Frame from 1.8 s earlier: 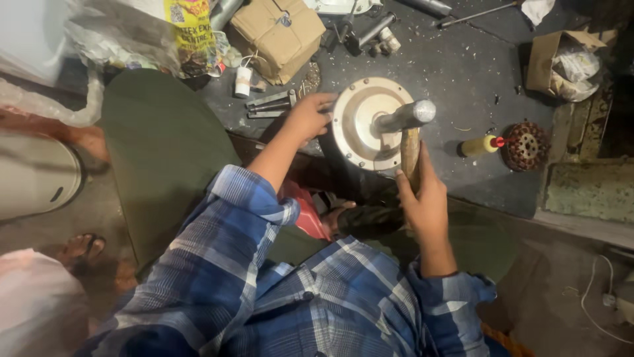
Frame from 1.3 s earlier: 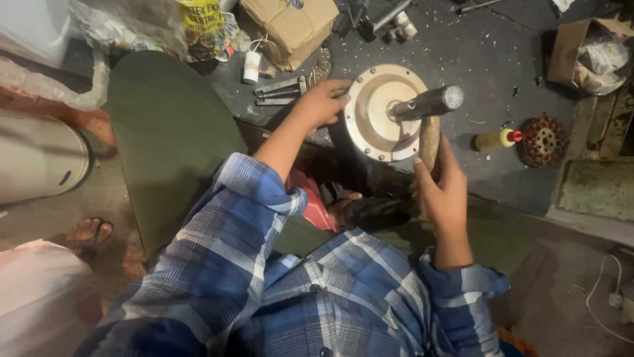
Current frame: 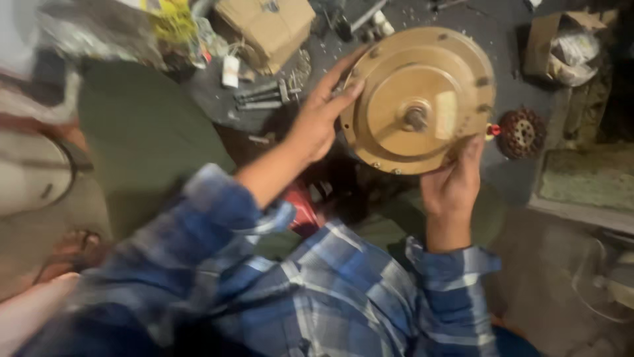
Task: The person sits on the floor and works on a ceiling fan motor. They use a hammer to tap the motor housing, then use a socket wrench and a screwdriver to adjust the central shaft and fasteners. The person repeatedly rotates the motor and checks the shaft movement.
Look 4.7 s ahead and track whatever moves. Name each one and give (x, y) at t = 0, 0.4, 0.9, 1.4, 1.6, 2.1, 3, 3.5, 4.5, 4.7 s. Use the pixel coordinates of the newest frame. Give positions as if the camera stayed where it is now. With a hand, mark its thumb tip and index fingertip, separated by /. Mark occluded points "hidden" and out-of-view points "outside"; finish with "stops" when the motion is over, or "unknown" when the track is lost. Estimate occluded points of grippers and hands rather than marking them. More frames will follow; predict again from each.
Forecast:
round golden fan motor: (416, 101) (397, 117) (385, 119) (375, 123) (367, 120) (365, 118) (371, 113) (368, 112) (416, 142) (421, 145)
left hand: (354, 90)/(360, 59) (337, 94)/(347, 52) (318, 109)/(331, 59) (309, 102)/(317, 62) (304, 94)/(313, 56) (297, 92)/(311, 52) (311, 86)/(327, 48) (304, 82)/(320, 47) (372, 184)/(377, 76) (382, 201)/(393, 88)
right hand: (474, 140)/(470, 111) (464, 166)/(448, 131) (453, 166)/(438, 132) (439, 173)/(436, 136) (431, 175)/(439, 126) (431, 170)/(437, 116) (430, 154)/(429, 111) (419, 155)/(431, 106) (461, 150)/(436, 124) (452, 149)/(425, 124)

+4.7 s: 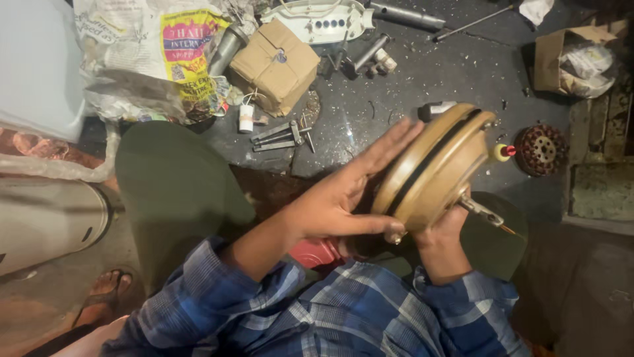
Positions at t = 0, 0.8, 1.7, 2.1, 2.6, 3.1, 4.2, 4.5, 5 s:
round golden fan motor: (436, 171) (406, 155) (372, 151) (368, 153) (368, 153) (370, 155) (369, 169) (369, 161) (371, 152)
tubular steel socket wrench: (407, 17) (407, 17) (407, 17) (407, 17) (407, 17) (407, 17) (480, 32) (437, 126) (403, 136)
left hand: (400, 232)/(400, 123) (339, 152)/(356, 104) (323, 122)/(336, 111) (324, 128)/(334, 119) (327, 129)/(335, 120) (336, 130)/(340, 120) (331, 150)/(336, 142) (334, 138)/(338, 129) (340, 125)/(345, 114)
right hand: (470, 171)/(439, 148) (468, 176)/(448, 156) (416, 160)/(399, 149) (410, 160)/(394, 152) (410, 159)/(400, 155) (417, 156)/(406, 154) (450, 74)/(457, 56) (405, 157)/(412, 137) (386, 153)/(395, 136)

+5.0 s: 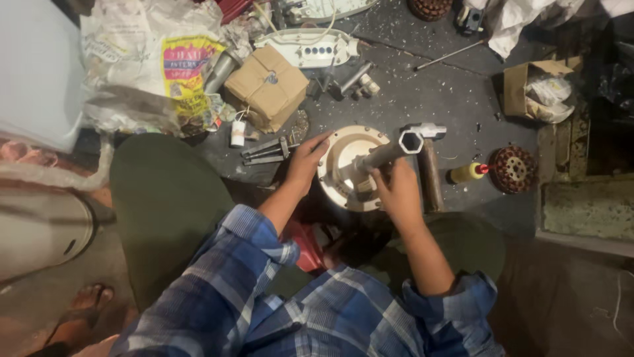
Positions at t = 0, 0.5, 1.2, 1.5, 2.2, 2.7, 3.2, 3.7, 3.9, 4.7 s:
wooden-handled hammer: (427, 151) (425, 144) (483, 161) (539, 139) (442, 151) (422, 140) stops
tubular steel socket wrench: (387, 154) (387, 131) (383, 156) (386, 157) (384, 155) (392, 156) (445, 142) (399, 136) stops
left hand: (328, 143)/(333, 132) (371, 168)/(370, 134) (356, 173)/(371, 151) (359, 175)/(377, 152) (352, 173)/(371, 150) (353, 178)/(373, 156) (329, 149)/(330, 136) (326, 145)/(332, 138) (329, 146)/(335, 136) (352, 154)/(361, 135)
right hand: (372, 169)/(380, 154) (419, 160)/(438, 153) (457, 202)/(473, 175) (500, 213)/(542, 162) (431, 190)/(451, 159) (379, 182)/(388, 158) (432, 167)/(447, 153) (391, 157)/(398, 146) (392, 159)/(387, 153) (409, 178)/(410, 157)

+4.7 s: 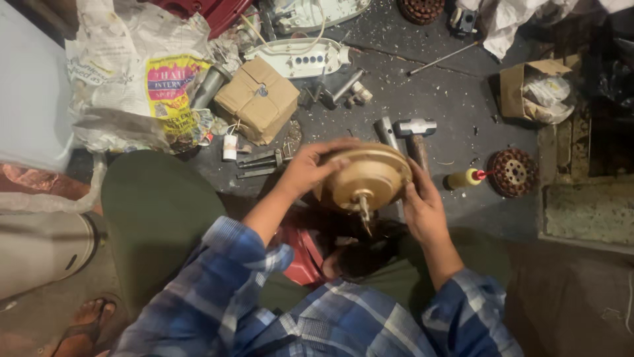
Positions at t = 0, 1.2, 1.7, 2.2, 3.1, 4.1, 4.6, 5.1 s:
round golden fan motor: (364, 179) (350, 197) (356, 203) (384, 230) (348, 205) (334, 198) (336, 202) (344, 200)
left hand: (347, 162)/(357, 142) (340, 167)/(327, 114) (342, 172)/(339, 152) (332, 198)/(356, 174) (327, 166)/(336, 152) (317, 166)/(324, 156) (320, 169)/(326, 159) (333, 170)/(339, 159)
right hand: (408, 183)/(408, 162) (398, 198)/(390, 178) (401, 187)/(387, 177) (462, 271)/(471, 222) (396, 213)/(391, 190) (471, 198)/(478, 190) (471, 170)/(473, 161) (419, 179)/(422, 169)

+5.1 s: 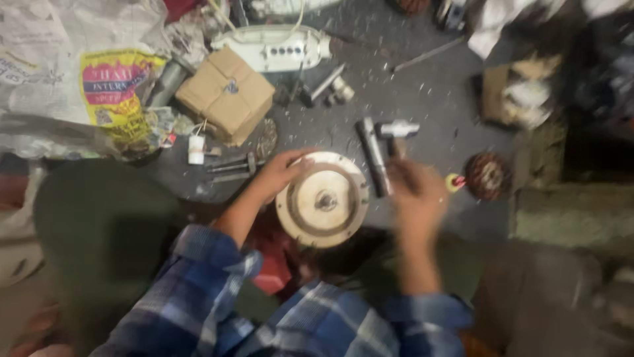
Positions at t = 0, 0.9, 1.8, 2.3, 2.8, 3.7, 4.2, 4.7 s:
round golden fan motor: (322, 199) (325, 198) (316, 199) (311, 199) (312, 198) (307, 193) (312, 193) (313, 200)
left hand: (312, 167)/(318, 155) (315, 163)/(323, 152) (305, 162)/(313, 150) (301, 164)/(309, 150) (300, 162)/(307, 150) (295, 155)/(301, 144) (298, 158)/(306, 145) (296, 167)/(304, 155)
right hand: (398, 180)/(402, 169) (350, 163)/(344, 158) (338, 163)/(338, 152) (331, 163)/(333, 156) (336, 166)/(335, 160) (317, 149)/(320, 142) (332, 160)/(328, 152) (455, 99)/(475, 85)

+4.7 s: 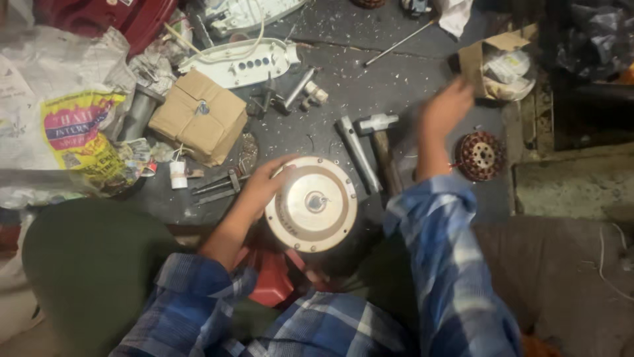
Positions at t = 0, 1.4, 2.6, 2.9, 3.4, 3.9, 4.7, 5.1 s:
round golden fan motor: (311, 204) (322, 189) stops
left hand: (289, 174)/(296, 161) (296, 156)/(300, 144) (299, 153)/(303, 142) (299, 153)/(301, 142) (300, 151)/(299, 140) (298, 153)/(300, 141) (297, 157)/(299, 144) (297, 156)/(298, 146)
right hand: (439, 81)/(456, 65) (366, 194)/(366, 190) (369, 186)/(373, 187) (369, 185)/(369, 177) (370, 194)/(371, 190) (367, 188)/(371, 179) (368, 190)/(367, 183) (372, 196)/(370, 192)

